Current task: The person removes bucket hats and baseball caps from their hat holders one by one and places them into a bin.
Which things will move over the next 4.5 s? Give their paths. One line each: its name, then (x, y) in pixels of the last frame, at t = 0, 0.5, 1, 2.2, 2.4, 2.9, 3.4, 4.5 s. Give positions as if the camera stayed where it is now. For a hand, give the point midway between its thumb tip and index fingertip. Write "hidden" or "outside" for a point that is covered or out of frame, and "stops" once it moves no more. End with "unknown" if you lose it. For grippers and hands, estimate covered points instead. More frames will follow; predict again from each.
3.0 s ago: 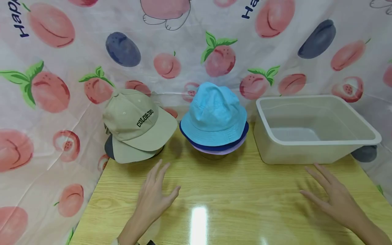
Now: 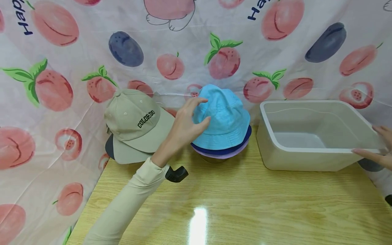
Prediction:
light blue bucket hat: (222, 118) (222, 118) (222, 118) (221, 118) (222, 117) (226, 110) (232, 102) (257, 96)
left hand: (210, 109) (216, 95) (224, 93) (222, 91) (221, 87) (222, 77) (227, 66) (255, 56)

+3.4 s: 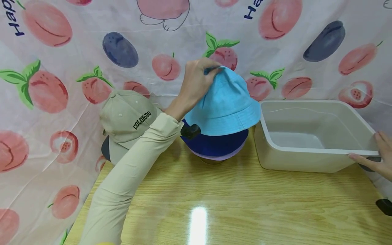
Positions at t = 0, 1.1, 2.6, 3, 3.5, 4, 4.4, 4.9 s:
light blue bucket hat: (225, 104) (247, 98) (292, 97) (303, 99) (330, 105) (328, 110) (321, 115) (326, 126)
left hand: (223, 66) (251, 55) (298, 50) (311, 55) (325, 62) (322, 71) (322, 79) (334, 88)

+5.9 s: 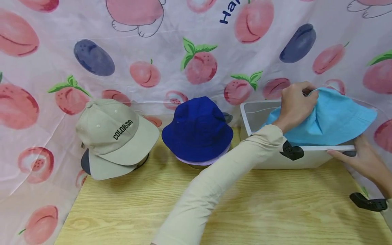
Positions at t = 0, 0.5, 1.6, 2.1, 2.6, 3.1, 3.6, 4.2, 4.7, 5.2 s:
light blue bucket hat: (331, 119) (304, 131) (296, 136) (287, 136) stops
left hand: (317, 92) (303, 111) (296, 130) (291, 127) (278, 120) (258, 114) (242, 109) (224, 107) (214, 107) (208, 111)

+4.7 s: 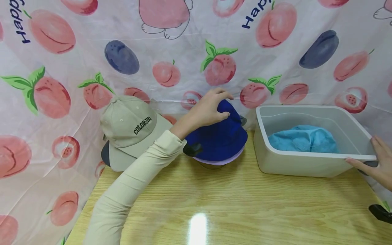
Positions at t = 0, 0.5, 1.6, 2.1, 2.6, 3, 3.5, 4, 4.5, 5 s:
dark blue bucket hat: (216, 133) (216, 133) (219, 130) (221, 124) (223, 116) (226, 113) (232, 112) (240, 106) (253, 103) (271, 104)
left hand: (232, 108) (226, 112) (221, 103) (218, 95) (219, 84) (222, 80) (228, 77) (238, 71) (248, 66) (268, 65)

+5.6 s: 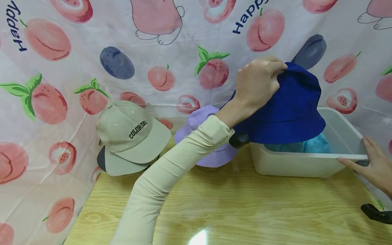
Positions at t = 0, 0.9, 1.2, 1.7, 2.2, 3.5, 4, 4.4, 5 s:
dark blue bucket hat: (287, 108) (305, 109) (314, 111) (316, 115) (317, 118) (306, 135) (304, 136) (293, 135) (293, 135)
left hand: (284, 68) (296, 72) (302, 77) (305, 83) (312, 88) (313, 141) (298, 138) (292, 132) (271, 120)

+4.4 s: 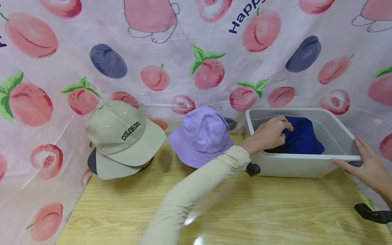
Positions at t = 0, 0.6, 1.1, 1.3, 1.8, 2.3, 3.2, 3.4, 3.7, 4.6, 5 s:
lavender bucket hat: (202, 136) (202, 136) (202, 136) (202, 136) (202, 136) (202, 136) (204, 142) (204, 142) (205, 141) (208, 131) (209, 129)
left hand: (288, 133) (266, 121) (245, 112) (237, 112) (225, 113) (216, 117) (209, 118) (207, 114) (206, 112) (205, 98) (203, 94)

